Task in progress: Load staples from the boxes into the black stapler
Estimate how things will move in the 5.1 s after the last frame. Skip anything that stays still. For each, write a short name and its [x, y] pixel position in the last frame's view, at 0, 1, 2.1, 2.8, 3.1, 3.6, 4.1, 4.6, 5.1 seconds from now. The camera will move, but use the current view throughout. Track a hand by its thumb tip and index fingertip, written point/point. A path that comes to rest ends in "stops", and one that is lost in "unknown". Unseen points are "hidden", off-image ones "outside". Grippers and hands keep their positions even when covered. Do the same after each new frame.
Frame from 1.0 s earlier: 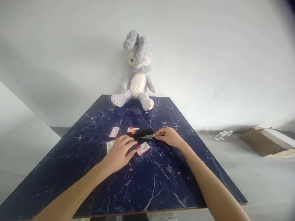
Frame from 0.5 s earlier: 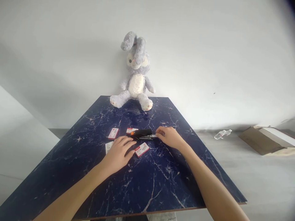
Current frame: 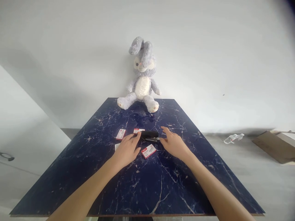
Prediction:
black stapler with orange tip: [148, 135] [155, 134] [176, 122] [173, 120] [166, 124] [162, 124] [162, 123] [162, 123] [162, 133]
red and white staple box: [121, 134] [121, 134] [121, 134] [121, 134] [121, 134] [121, 134] [140, 125] [152, 136] [156, 132]
red and white staple box: [138, 131] [138, 131] [138, 131] [138, 131] [138, 131] [138, 131] [138, 131] [143, 134] [149, 137]
red and white staple box: [148, 151] [148, 151] [146, 144] [152, 144] [152, 144] [152, 144] [152, 144] [152, 144] [158, 142]
left hand: [140, 147]/[141, 132] [144, 153]/[150, 140] [144, 151]/[149, 149] [139, 145]/[139, 136] [136, 139]/[135, 132] [138, 133]/[141, 127] [138, 129]/[140, 122] [150, 141]/[149, 136] [158, 133]/[155, 133]
right hand: [163, 138]/[161, 128] [154, 137]/[158, 124] [171, 129]/[171, 123] [173, 127]/[170, 120] [167, 131]/[163, 124] [163, 132]/[158, 124] [163, 132]/[158, 124] [163, 132]/[158, 124] [160, 143]/[160, 126]

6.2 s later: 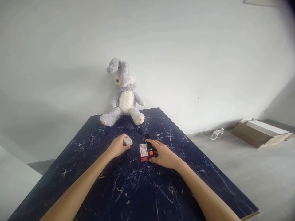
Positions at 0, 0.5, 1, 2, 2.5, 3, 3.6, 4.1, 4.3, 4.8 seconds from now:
black stapler with orange tip: [150, 147] [149, 147] [167, 133] [172, 130] [172, 130] [172, 130] [172, 130] [148, 133] [122, 140] [99, 150]
red and white staple box: [144, 150] [143, 151] [162, 135] [168, 131] [168, 131] [168, 131] [168, 131] [143, 139] [116, 148] [87, 151]
red and white staple box: [145, 158] [144, 158] [163, 139] [169, 136] [169, 136] [169, 136] [169, 136] [145, 145] [118, 155] hidden
red and white staple box: [145, 160] [144, 160] [164, 141] [169, 138] [169, 138] [169, 138] [169, 138] [146, 146] [118, 157] hidden
small white staple box: [128, 141] [142, 140] [160, 128] [163, 127] [163, 127] [163, 127] [163, 127] [139, 134] [114, 142] [95, 143]
left hand: [130, 148]/[130, 142] [138, 160]/[142, 137] [163, 144]/[156, 125] unknown
right hand: [152, 159]/[146, 139] [152, 159]/[146, 139] [169, 142]/[167, 127] [123, 190]/[115, 180] unknown

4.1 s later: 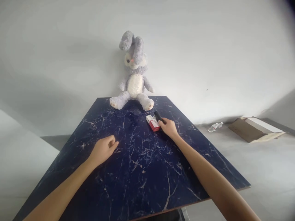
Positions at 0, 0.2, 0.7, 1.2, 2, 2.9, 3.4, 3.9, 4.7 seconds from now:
black stapler with orange tip: [159, 118] [134, 122] [111, 129] [111, 127] [113, 131] [108, 133] [108, 133] [107, 134] [109, 133]
red and white staple box: [154, 123] [129, 129] [102, 129] [104, 128] [103, 130] [103, 131] [101, 128] [106, 128] [103, 125]
red and white staple box: [155, 128] [130, 135] hidden hidden hidden hidden [106, 132] hidden hidden
red and white staple box: [155, 130] [130, 137] hidden hidden hidden hidden hidden hidden hidden
small white staple box: [149, 118] [126, 123] [108, 123] stops
left hand: [117, 143]/[113, 147] [114, 139]/[114, 132] [101, 133]/[100, 129] [102, 135]/[105, 134] [102, 136]/[102, 127] [102, 134]/[102, 130] [99, 133]/[100, 129] [102, 132]/[105, 128] [101, 131]/[98, 121]
right hand: [161, 121]/[160, 122] [133, 127]/[135, 124] [116, 124]/[116, 122] [117, 129]/[115, 124] [124, 127]/[119, 124] [129, 121]/[128, 121] [131, 120]/[129, 119] [129, 119]/[129, 120] [134, 122]/[129, 119]

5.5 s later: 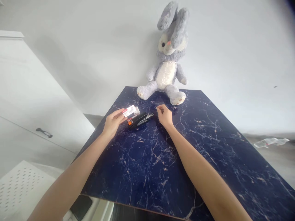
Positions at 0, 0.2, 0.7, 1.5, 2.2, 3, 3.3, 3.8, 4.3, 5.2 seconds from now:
red and white staple box: [130, 112] [127, 112] [133, 115] [133, 115] [134, 122] [131, 114] [129, 113] [131, 115] [121, 116] [121, 116]
left hand: [125, 114]/[124, 110] [124, 114]/[123, 111] [129, 117]/[128, 114] [130, 117]/[128, 115] [131, 120]/[131, 118] [127, 115]/[126, 113] [126, 115]/[124, 113] [130, 119]/[128, 108] [119, 115]/[118, 114] [122, 116]/[123, 112]
right hand: [158, 110]/[156, 108] [153, 107]/[152, 107] [141, 110]/[142, 105] [141, 109]/[142, 106] [133, 116]/[141, 118] [137, 109]/[139, 109] [137, 109]/[135, 109] [135, 111]/[133, 112] [152, 111]/[153, 112] [144, 124]/[143, 110]

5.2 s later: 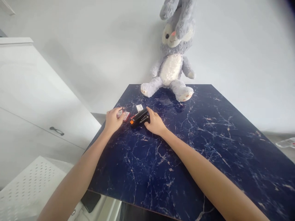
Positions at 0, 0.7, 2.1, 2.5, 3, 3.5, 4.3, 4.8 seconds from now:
black stapler with orange tip: [141, 118] [141, 119] [166, 146] [166, 146] [165, 139] [170, 137] stops
red and white staple box: [124, 115] [125, 118] [155, 132] [151, 131] [148, 126] [150, 135] [149, 134] [146, 133]
red and white staple box: [132, 117] hidden [160, 138] [158, 138] [157, 133] hidden hidden hidden
small white staple box: [139, 108] [139, 108] [161, 127] [159, 128] [158, 125] [164, 124] stops
left hand: [126, 114]/[126, 110] [130, 118]/[132, 119] [156, 128]/[158, 118] [154, 130]/[157, 122] [150, 125]/[153, 123] [156, 132]/[154, 135] [155, 136]/[158, 130] [152, 128]/[149, 128]
right hand: [147, 122]/[147, 108] [150, 122]/[145, 114] [176, 145]/[168, 141] [174, 146]/[168, 141] [166, 143]/[176, 139] [169, 139]/[177, 137] [192, 140]/[191, 137] [184, 137]/[180, 130]

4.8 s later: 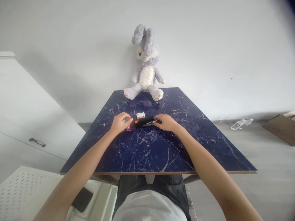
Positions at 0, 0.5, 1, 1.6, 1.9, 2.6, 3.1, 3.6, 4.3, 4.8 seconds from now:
red and white staple box: [128, 123] [142, 134] [138, 126] [136, 117] [138, 120] [143, 124] [136, 119] [132, 123] stops
silver strip of staples: hidden hidden hidden hidden hidden [150, 113] [159, 112] [158, 113] stops
left hand: [132, 119]/[131, 119] [140, 121]/[138, 116] [137, 122]/[137, 112] [132, 115]/[131, 111] [136, 118]/[135, 113] [144, 129]/[144, 120] [138, 122]/[134, 113] [133, 117]/[133, 118] stops
right hand: [156, 123]/[154, 119] [141, 129]/[137, 120] [140, 124]/[139, 122] [144, 123]/[143, 121] [140, 124]/[139, 126] [152, 115]/[151, 118] [161, 110]/[161, 117] [157, 113]/[159, 114] [159, 114]/[158, 111] [157, 112]/[157, 112]

